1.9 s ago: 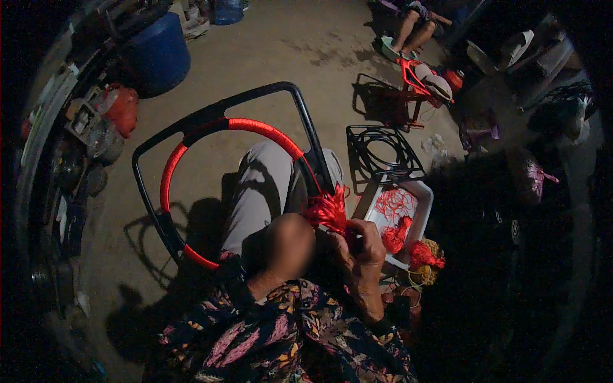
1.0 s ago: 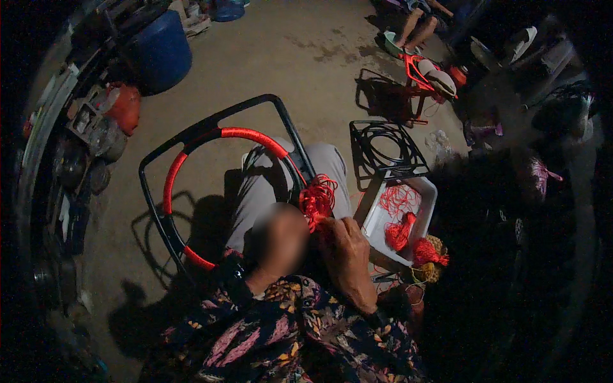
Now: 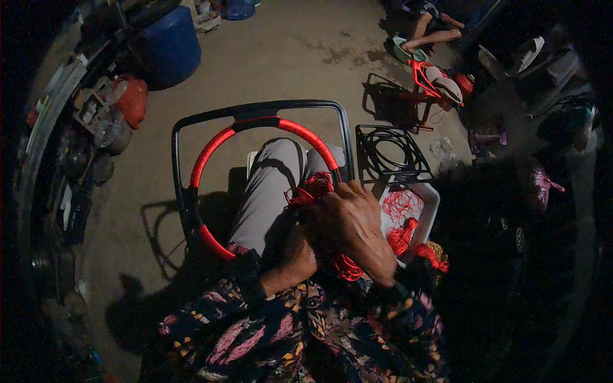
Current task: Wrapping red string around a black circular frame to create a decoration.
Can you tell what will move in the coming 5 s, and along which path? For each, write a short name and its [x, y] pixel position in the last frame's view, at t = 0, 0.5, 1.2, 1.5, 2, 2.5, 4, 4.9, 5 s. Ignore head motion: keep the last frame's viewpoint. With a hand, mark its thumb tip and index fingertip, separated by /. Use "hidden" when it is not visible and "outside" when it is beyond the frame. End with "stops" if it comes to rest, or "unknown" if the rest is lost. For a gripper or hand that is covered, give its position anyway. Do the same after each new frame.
black frame with red-wrapped ring: [263, 189] [253, 191] [266, 199] [257, 195] [271, 199] [260, 196] [274, 178] [317, 176] [320, 176]
bundle of red string: [326, 220] [318, 203] [297, 205] [291, 149] [468, 239] [334, 156] [370, 262] [364, 287] [364, 288]
left hand: [325, 234]/[329, 226] [319, 232]/[324, 214] [315, 239]/[321, 228] [304, 233]/[306, 231] [326, 220]/[322, 235] [317, 227]/[313, 235] [325, 212]/[318, 226] [355, 232]/[343, 238] [356, 233]/[344, 239]
right hand: [330, 215]/[325, 199] [306, 188]/[303, 184] [302, 197]/[301, 192] [284, 163]/[284, 161] [451, 207]/[437, 203] [350, 138]/[332, 131] [364, 266]/[358, 247] [359, 286]/[363, 279] [357, 289]/[362, 282]

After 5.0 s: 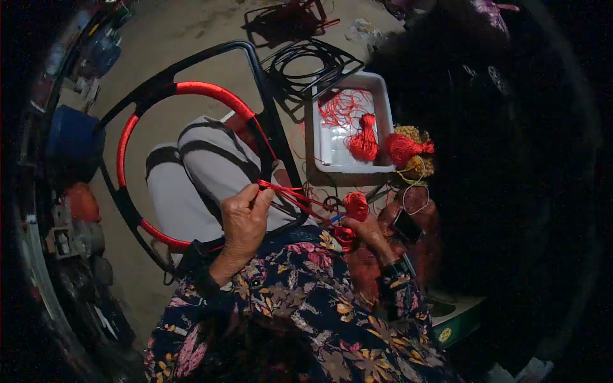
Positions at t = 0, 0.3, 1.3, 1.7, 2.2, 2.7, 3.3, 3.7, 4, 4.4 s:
black frame with red-wrapped ring: [194, 165] [201, 160] [154, 229] [152, 233] [154, 230] [156, 228] [157, 226] [159, 225] [161, 219] [178, 204]
bundle of red string: [351, 218] [381, 185] [478, 49] [490, 54] [267, 175] [236, 179] [306, 160] [297, 166] [269, 150] [248, 149]
left hand: [270, 190]/[264, 202] [272, 191]/[271, 198] [194, 209]/[203, 217] [189, 208]/[196, 220] [191, 210]/[200, 217] [193, 204]/[203, 212] [186, 208]/[199, 212] [189, 207]/[201, 214] [196, 200]/[206, 218] [222, 193]/[222, 211]
right hand: [344, 223]/[347, 211] [374, 182]/[377, 180] [366, 85]/[365, 72] [344, 95]/[344, 80] [259, 180]/[255, 160] [224, 183]/[222, 167] [308, 177]/[298, 140] [296, 168]/[290, 137] [265, 155]/[259, 142] [237, 157]/[234, 144]

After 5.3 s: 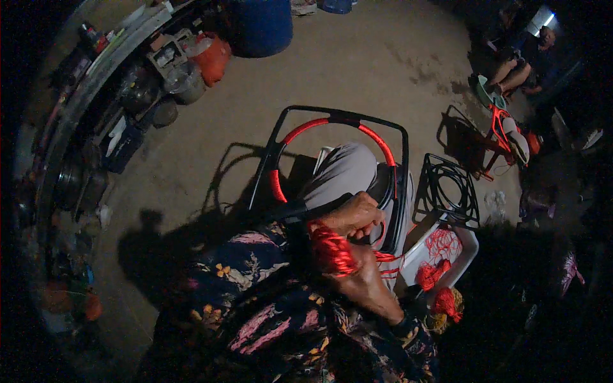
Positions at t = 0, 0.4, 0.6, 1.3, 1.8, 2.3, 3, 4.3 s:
black frame with red-wrapped ring: [334, 174] [334, 175] [334, 173] [334, 170] [331, 167] [329, 170] [331, 167] [329, 187]
bundle of red string: [337, 254] [331, 252] [334, 245] [343, 239] [345, 242] [339, 250] [338, 256] [406, 217]
left hand: [385, 216]/[374, 224] [389, 203]/[380, 211] [386, 201]/[380, 209] [388, 193]/[382, 202] [387, 186]/[380, 194] [390, 185]/[381, 196] [389, 176]/[387, 188] [367, 224]/[359, 235]
right hand: [320, 272]/[322, 256] [314, 264]/[322, 235] [321, 254]/[332, 227] [316, 248]/[329, 226] [321, 243]/[340, 228] [317, 255]/[329, 240] [316, 265]/[324, 240] [397, 223]/[412, 207]

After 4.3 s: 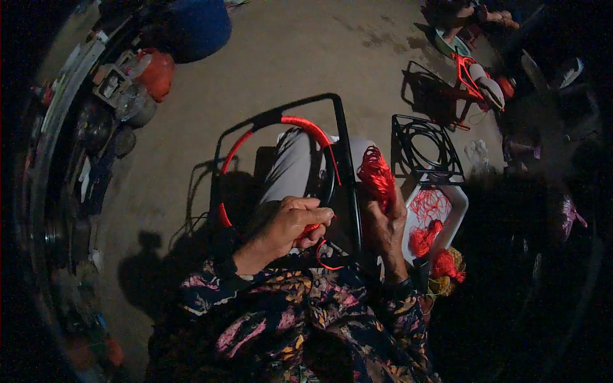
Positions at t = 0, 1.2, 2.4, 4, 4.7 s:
black frame with red-wrapped ring: [281, 180] [279, 180] [277, 184] [279, 179] [248, 140]
bundle of red string: [377, 191] [372, 247] [401, 188] [408, 214] [429, 196]
left hand: [330, 211]/[325, 223] [319, 181]/[335, 209] [335, 201]/[339, 217] [337, 212]/[336, 225] [329, 188]/[321, 199]
right hand: [368, 200]/[382, 179] [349, 251]/[354, 235] [383, 188]/[382, 182] [423, 188]/[407, 198] [438, 207]/[429, 200]

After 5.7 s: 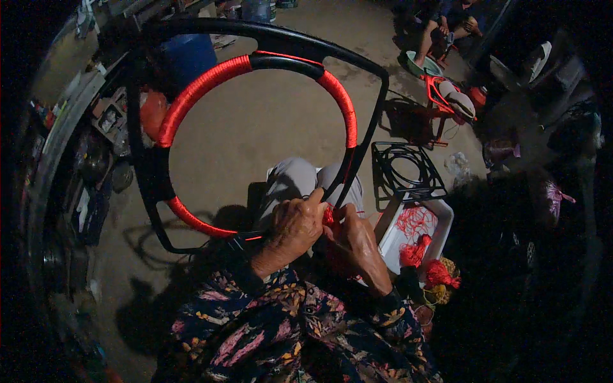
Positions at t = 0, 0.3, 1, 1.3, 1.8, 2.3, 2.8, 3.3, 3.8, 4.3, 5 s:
black frame with red-wrapped ring: [257, 146] [261, 150] [258, 175] [275, 193] [292, 197] [290, 207] [285, 208] [286, 206] [282, 204] stops
bundle of red string: [335, 230] [337, 226] [319, 201] [331, 229] [309, 188] [295, 192] [463, 151] [479, 231] [342, 224] [368, 222] [436, 243]
left hand: [326, 204]/[320, 200] [330, 207]/[323, 197] [322, 214]/[320, 202] [335, 232]/[338, 221] [334, 253]/[326, 249] [325, 250]/[320, 245] [327, 238]/[321, 235] [334, 237]/[331, 234] [331, 241]/[325, 233] [331, 238]/[323, 235] [332, 239]/[327, 241]
right hand: [326, 227]/[344, 214] [331, 221]/[346, 210] [334, 225]/[343, 195] [329, 210]/[333, 204] [315, 183]/[314, 175] [297, 202]/[303, 191] [444, 161]/[437, 163] [458, 223]/[456, 225] [348, 234]/[352, 224] [368, 239]/[361, 227] [437, 246]/[436, 242]

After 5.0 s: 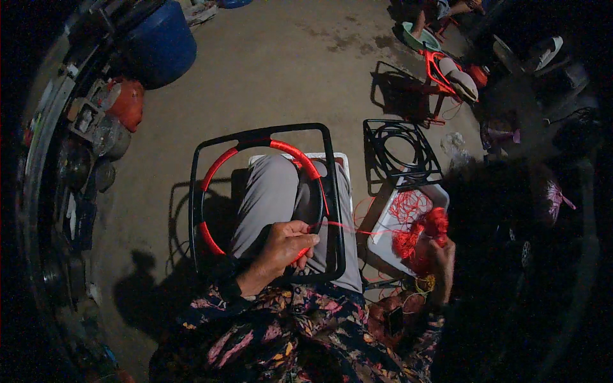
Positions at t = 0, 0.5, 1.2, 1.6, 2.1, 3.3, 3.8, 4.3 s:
black frame with red-wrapped ring: [262, 203] [261, 202] [264, 205] [266, 203] [271, 189] [263, 196] stops
bundle of red string: [429, 237] [355, 224] [367, 243] [369, 235] [362, 200] [438, 118] [362, 214] [364, 214]
left hand: [318, 237]/[313, 237] [317, 237]/[312, 240] [316, 232]/[316, 245] [318, 238]/[314, 249] [313, 219]/[310, 232] [316, 210]/[313, 219] [316, 217]/[320, 229] [312, 210]/[321, 234]
right hand: [430, 241]/[430, 235] [348, 236]/[349, 228] [363, 255]/[362, 253] [365, 247]/[361, 244] [357, 202]/[355, 198] [434, 125]/[431, 132] [354, 219]/[354, 212] [362, 222]/[360, 221]

